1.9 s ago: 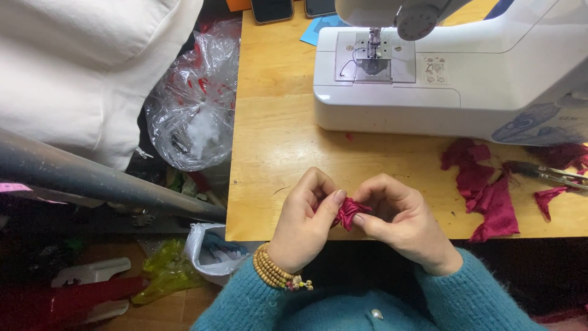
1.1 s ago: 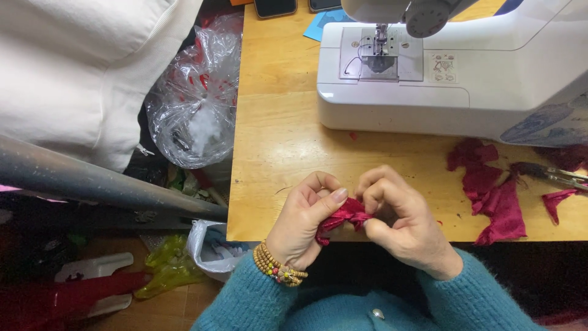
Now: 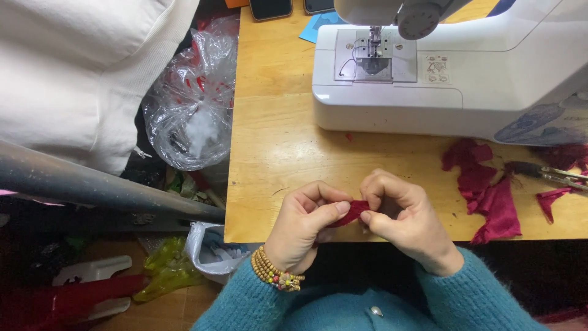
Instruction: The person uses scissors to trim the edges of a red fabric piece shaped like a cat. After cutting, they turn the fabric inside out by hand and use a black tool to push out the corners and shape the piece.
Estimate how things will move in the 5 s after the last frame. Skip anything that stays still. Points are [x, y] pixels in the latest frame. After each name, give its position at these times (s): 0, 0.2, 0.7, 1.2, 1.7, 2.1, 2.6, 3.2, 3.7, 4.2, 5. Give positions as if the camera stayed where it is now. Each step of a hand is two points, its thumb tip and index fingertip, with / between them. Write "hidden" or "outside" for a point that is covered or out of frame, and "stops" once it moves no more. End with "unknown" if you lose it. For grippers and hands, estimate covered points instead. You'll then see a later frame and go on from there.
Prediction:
red cat-shaped fabric piece: [350, 212] [318, 195] [354, 205] [339, 209] [349, 223] [345, 228] [354, 230] [351, 219] [351, 237] [355, 227] [339, 202]
left hand: [347, 204]/[345, 199] [316, 195]/[314, 192] [342, 210]/[337, 201] [326, 209]/[327, 201] [347, 234]/[341, 215] [337, 217]/[333, 216] [342, 232]/[349, 218] [340, 223]/[340, 216] [300, 192]/[305, 190] [349, 221]/[338, 214] [328, 199]/[317, 162]
right hand: [357, 215]/[375, 215] [379, 209]/[397, 210] [361, 210]/[374, 190] [381, 202]/[378, 183] [368, 213]/[375, 211] [372, 231]/[359, 223] [371, 228]/[379, 216] [368, 219]/[370, 206] [377, 226]/[379, 219] [375, 235]/[379, 220] [381, 204]/[370, 179]

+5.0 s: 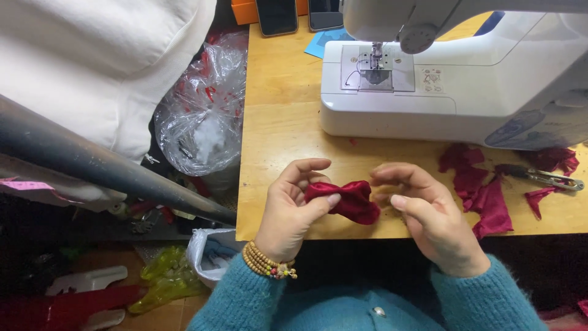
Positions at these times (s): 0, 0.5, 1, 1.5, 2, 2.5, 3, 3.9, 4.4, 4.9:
red cat-shaped fabric piece: [347, 200] [365, 207] [355, 209] [353, 214] [351, 207] [351, 205] [348, 189] [340, 182] [336, 181] [332, 177]
left hand: [338, 197]/[326, 163] [355, 204]/[343, 167] [346, 214]/[348, 169] [359, 220]/[360, 178] [352, 197]/[346, 174] [359, 194]/[352, 179] [353, 179]/[352, 162] [333, 165]/[320, 149] [323, 157]/[313, 144] [314, 148]/[318, 148]
right hand: [386, 200]/[375, 178] [371, 206]/[372, 201] [367, 212]/[369, 210] [372, 206]/[373, 216] [376, 199]/[370, 202] [365, 206]/[365, 202] [447, 219]/[446, 217] outside unknown

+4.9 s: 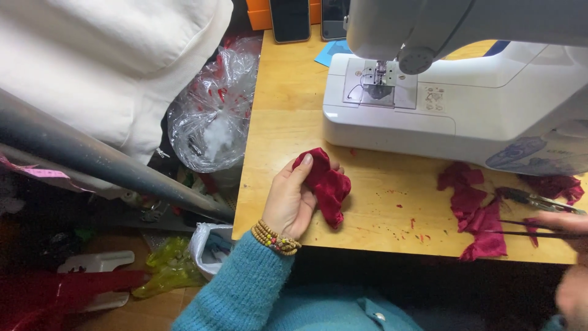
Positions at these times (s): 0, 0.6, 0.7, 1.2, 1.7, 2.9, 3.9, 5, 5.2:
red cat-shaped fabric piece: [327, 186] [334, 203] [336, 207] [341, 221] [323, 219] [322, 190] [303, 181] [308, 184] [316, 188]
black tweezers: hidden [432, 203] [414, 198] [374, 176] [395, 202] [379, 189] [368, 231] [360, 223] [355, 225]
left hand: [311, 156]/[316, 156] [324, 173]/[334, 173] [332, 179]/[340, 178] [346, 200]/[360, 186] [334, 190]/[341, 189] [331, 187]/[338, 185] [326, 185]/[324, 173] [323, 182]/[322, 170] [332, 185]/[333, 178]

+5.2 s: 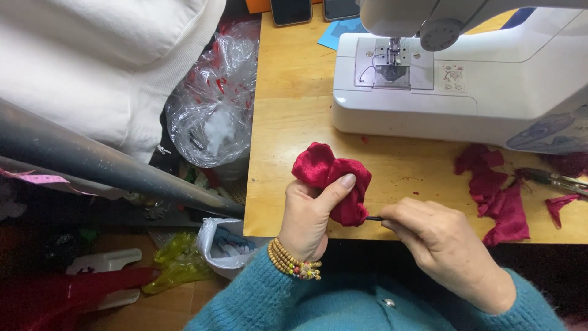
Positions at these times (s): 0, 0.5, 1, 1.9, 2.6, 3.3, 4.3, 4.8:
red cat-shaped fabric piece: [334, 181] [358, 196] [360, 208] [363, 212] [358, 203] [372, 213] [370, 211] [365, 214]
black tweezers: [377, 219] [391, 219] [390, 215] hidden [390, 217] hidden hidden [388, 219]
left hand: [352, 177]/[352, 170] [339, 194]/[316, 129] [378, 205]/[366, 200] [389, 214]/[385, 206] [360, 185]/[361, 184] [388, 211]/[388, 200] [388, 212]/[390, 204] [372, 191]/[381, 201]
right hand: [386, 224]/[381, 217] [402, 226]/[389, 227] [395, 225]/[386, 225] [391, 224]/[379, 228] [399, 229]/[390, 233] [392, 225]/[383, 228] [388, 222]/[381, 228] [393, 229]/[378, 231]

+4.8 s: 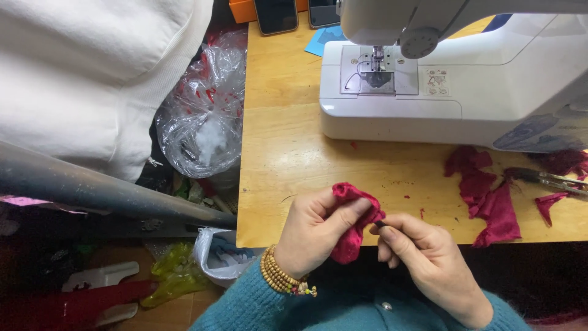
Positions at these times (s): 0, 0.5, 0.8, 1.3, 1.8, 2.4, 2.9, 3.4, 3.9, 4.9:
left hand: [361, 198]/[370, 207] [352, 189]/[355, 196] [373, 205]/[377, 211] [352, 192]/[357, 202] [354, 192]/[358, 189] [356, 191]/[357, 190] [370, 202]/[369, 205] [370, 199]/[370, 206] [358, 191]/[355, 201] [364, 198]/[359, 206]

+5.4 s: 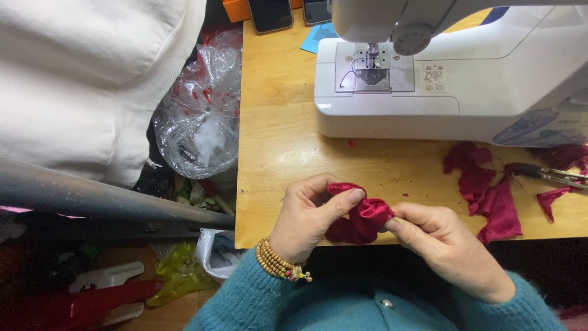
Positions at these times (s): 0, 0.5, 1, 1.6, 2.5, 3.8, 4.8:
red cat-shaped fabric piece: [358, 215] [350, 196] [345, 199] [335, 208] [364, 195] [373, 207] [379, 210]
black tweezers: hidden [386, 206] [386, 198] [400, 220] hidden hidden hidden
left hand: [362, 196]/[356, 204] [335, 174]/[329, 172] [327, 169]/[324, 170] [352, 193]/[344, 189] [347, 190]/[341, 178] [355, 193]/[357, 195] [358, 195]/[353, 185]
right hand: [385, 227]/[369, 235] [394, 221]/[379, 227] [398, 222]/[381, 226] [418, 231]/[401, 232] [402, 226]/[380, 221] [386, 229]/[374, 235] [384, 236]/[368, 227]

